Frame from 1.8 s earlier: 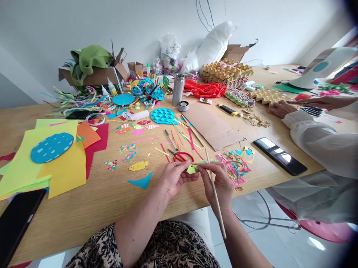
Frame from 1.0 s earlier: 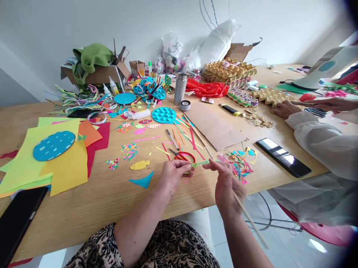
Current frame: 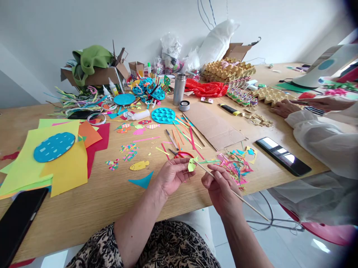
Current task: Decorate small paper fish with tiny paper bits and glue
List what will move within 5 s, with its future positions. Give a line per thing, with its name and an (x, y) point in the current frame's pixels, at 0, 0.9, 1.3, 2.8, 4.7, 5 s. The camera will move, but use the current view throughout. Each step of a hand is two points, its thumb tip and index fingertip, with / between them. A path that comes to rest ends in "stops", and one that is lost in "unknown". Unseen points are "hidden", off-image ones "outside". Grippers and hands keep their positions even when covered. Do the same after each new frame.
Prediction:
long thin wooden stick: (230, 189) (234, 191) (245, 202) (228, 190) hidden (193, 128)
left hand: (192, 164)/(191, 160) (196, 166)/(190, 166) (197, 167)/(191, 168) (193, 162)/(187, 166) (178, 186)/(180, 184) (151, 188)/(153, 187)
right hand: (216, 171)/(208, 166) (210, 173)/(203, 184) (209, 182)/(208, 188) (210, 177)/(208, 186) unknown

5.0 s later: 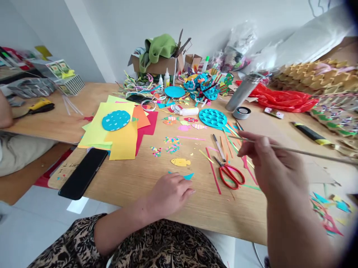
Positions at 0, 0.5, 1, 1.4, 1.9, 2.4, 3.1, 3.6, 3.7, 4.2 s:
long thin wooden stick: (290, 150) (218, 129) (228, 137) (225, 136) (202, 129) (206, 134) (194, 132) (188, 131) (187, 139) (214, 135)
left hand: (193, 191)/(194, 190) (188, 178)/(181, 179) (179, 180)/(175, 175) (176, 180)/(169, 174) (183, 180)/(172, 176) (183, 184)/(178, 169) (183, 186)/(179, 167) (183, 185)/(178, 168) (183, 185)/(178, 167) (184, 184)/(174, 173)
right hand: (257, 137)/(238, 136) (191, 128)/(194, 134) (202, 129)/(202, 133) (196, 129)/(196, 133) (177, 130)/(177, 132) (187, 132)/(184, 137) (174, 134)/(174, 138) (169, 135)/(168, 138) (172, 134)/(168, 134) (194, 127)/(188, 126)

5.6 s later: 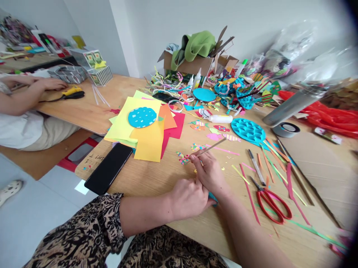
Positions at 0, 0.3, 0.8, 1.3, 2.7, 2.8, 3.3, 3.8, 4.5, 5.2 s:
long thin wooden stick: (205, 150) (206, 150) (240, 150) (239, 153) (225, 156) (226, 156) (225, 154) (226, 154) (236, 150) (255, 155)
left hand: (213, 202)/(201, 188) (213, 201)/(202, 188) (213, 200)/(201, 188) (210, 199)/(199, 187) (210, 198)/(200, 186) (211, 198)/(199, 187) (210, 195)/(202, 182) (211, 190)/(203, 179) (209, 184)/(202, 181) (211, 189)/(203, 180)
right hand: (192, 156)/(190, 163) (192, 156)/(191, 162) (216, 154)/(209, 161) (222, 158)/(215, 166) (215, 160)/(212, 170) (214, 160)/(211, 170) (214, 159)/(212, 170) (216, 158)/(213, 170) (225, 151)/(216, 162) (233, 154)/(222, 158)

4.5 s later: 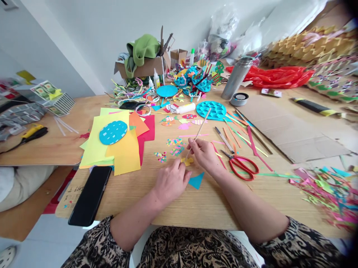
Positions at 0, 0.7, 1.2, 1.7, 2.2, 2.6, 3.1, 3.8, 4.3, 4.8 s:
long thin wooden stick: (198, 133) (210, 133) (196, 136) (176, 139) (179, 139) (176, 140) (195, 133) (195, 146) stops
left hand: (189, 172)/(183, 171) (190, 176)/(183, 170) (193, 181)/(183, 177) (193, 181)/(183, 177) (194, 181)/(183, 178) (193, 181)/(183, 178) (193, 181)/(183, 175) (191, 179)/(182, 176) (192, 180)/(182, 177) (180, 171)/(180, 167)
right hand: (189, 138)/(188, 150) (193, 139)/(188, 145) (179, 144)/(179, 153) (166, 146)/(168, 153) (168, 145)/(170, 151) (167, 146)/(168, 151) (180, 142)/(180, 150) (184, 151)/(185, 160) stops

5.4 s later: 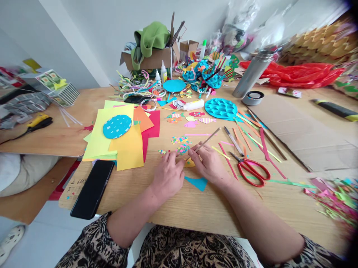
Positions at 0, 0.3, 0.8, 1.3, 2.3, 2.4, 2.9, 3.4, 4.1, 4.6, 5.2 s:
long thin wooden stick: (202, 145) (204, 142) (216, 137) (203, 126) (202, 122) (206, 125) (220, 130) (200, 133) (198, 134) (193, 136) (182, 141)
yellow paper fish: (189, 163) (190, 163) (187, 162) (173, 167) stops
left hand: (179, 169)/(184, 164) (179, 169)/(184, 164) (181, 170)/(186, 162) (186, 177)/(186, 178) (192, 186)/(187, 185) (191, 186)/(187, 184) (192, 185)/(188, 183) (188, 181)/(185, 182) stops
right hand: (190, 151)/(191, 159) (193, 146)/(193, 156) (203, 137)/(199, 146) (184, 136)/(184, 146) (183, 128)/(183, 136) (191, 128)/(190, 137) (199, 135)/(196, 144) (181, 141)/(180, 148) (180, 141)/(179, 149) (177, 144)/(177, 152) (171, 148)/(171, 153)

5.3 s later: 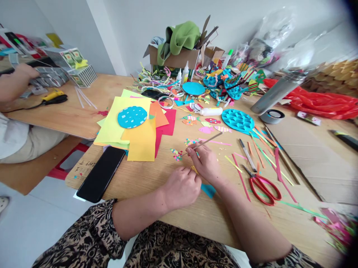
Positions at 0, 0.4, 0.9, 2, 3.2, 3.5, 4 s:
long thin wooden stick: (201, 144) (229, 142) (239, 161) (229, 163) (229, 160) (238, 155) (248, 151)
right hand: (189, 149)/(186, 154) (209, 147)/(205, 156) (217, 163)/(213, 170) (211, 165)/(210, 172) (211, 163)/(210, 172) (220, 156)/(213, 164) (228, 151)/(219, 159)

